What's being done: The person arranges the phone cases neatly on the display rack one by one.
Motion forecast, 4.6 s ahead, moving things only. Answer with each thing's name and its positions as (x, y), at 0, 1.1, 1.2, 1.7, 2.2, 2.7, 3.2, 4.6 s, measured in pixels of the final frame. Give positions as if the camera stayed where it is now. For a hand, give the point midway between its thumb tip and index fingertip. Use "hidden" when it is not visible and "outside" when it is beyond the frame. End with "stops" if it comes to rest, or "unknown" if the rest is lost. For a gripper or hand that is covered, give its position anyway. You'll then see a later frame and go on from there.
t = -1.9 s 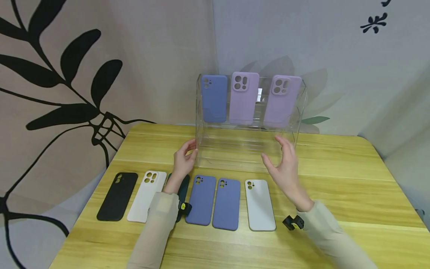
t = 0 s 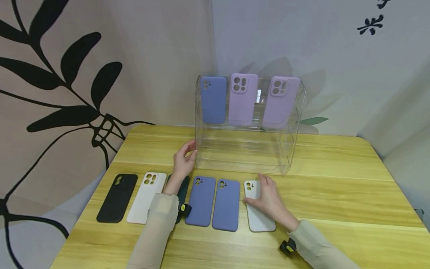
white phone case with small camera cutout: (259, 205) (264, 206) (265, 205) (262, 196) (258, 185) (251, 170) (242, 155) (221, 117)
right hand: (247, 186) (249, 188) (250, 187) (250, 178) (247, 168) (240, 153) (231, 138) (213, 103)

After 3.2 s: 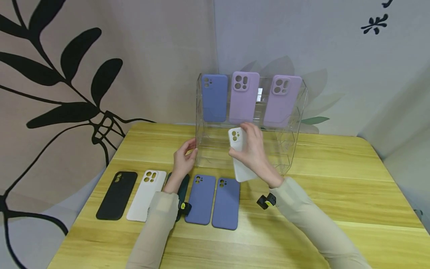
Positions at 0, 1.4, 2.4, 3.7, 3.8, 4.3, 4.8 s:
white phone case with small camera cutout: (243, 154) (223, 115) (217, 125) stops
right hand: (232, 136) (215, 101) (208, 111) (215, 111) (218, 112) (241, 118) (277, 121)

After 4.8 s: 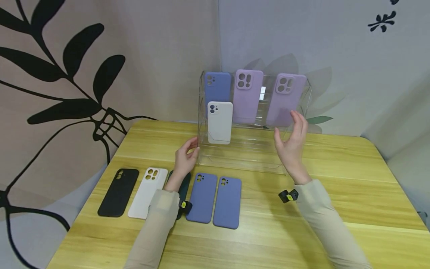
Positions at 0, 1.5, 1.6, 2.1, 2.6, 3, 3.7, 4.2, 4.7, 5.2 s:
black phone case: (118, 193) (118, 193) (118, 193) (118, 193) (118, 193) (118, 192) (116, 189) (125, 178) (145, 167) (160, 161)
left hand: (194, 143) (182, 147) (176, 149) (141, 159) (125, 168) (123, 173) (120, 170) (127, 159) (148, 147) (162, 141)
right hand: (280, 120) (296, 129) stops

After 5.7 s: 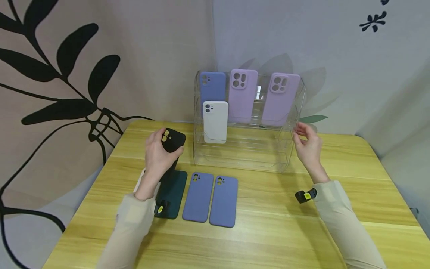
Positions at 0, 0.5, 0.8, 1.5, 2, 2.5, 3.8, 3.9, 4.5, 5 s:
black phone case: (167, 155) (185, 149) (204, 142) (243, 116) (247, 118) (247, 123) stops
left hand: (169, 137) (188, 130) (206, 122) (242, 98) (248, 101) (250, 107) (248, 107) (247, 107) (242, 107) (236, 113)

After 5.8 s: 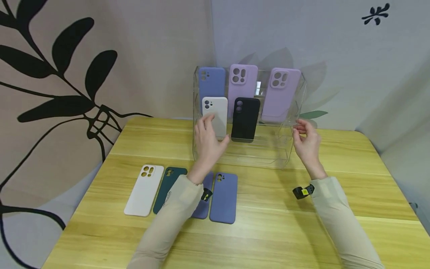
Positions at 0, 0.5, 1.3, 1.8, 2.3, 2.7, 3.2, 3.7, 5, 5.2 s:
cream phone case with large camera cutout: (144, 190) (144, 190) (144, 190) (145, 191) (145, 191) (145, 190) (145, 190) (146, 185) (179, 170) (186, 168)
left hand: (217, 125) (191, 138) (150, 157) (147, 165) (147, 167) (149, 171) (151, 170) (151, 163) (184, 150) (190, 148)

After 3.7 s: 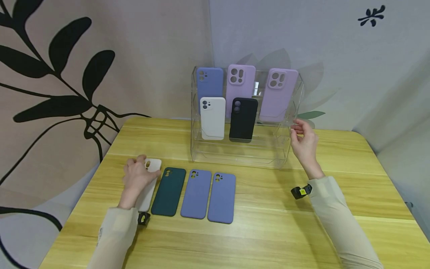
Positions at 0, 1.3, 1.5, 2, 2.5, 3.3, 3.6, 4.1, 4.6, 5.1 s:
cream phone case with large camera cutout: (143, 185) (176, 170) (184, 168) (207, 161) (227, 157) (265, 137) (274, 120) (280, 107) (280, 110) (278, 118)
left hand: (148, 163) (182, 150) (188, 148) (209, 143) (228, 139) (265, 119) (272, 101) (279, 89) (279, 92) (279, 103)

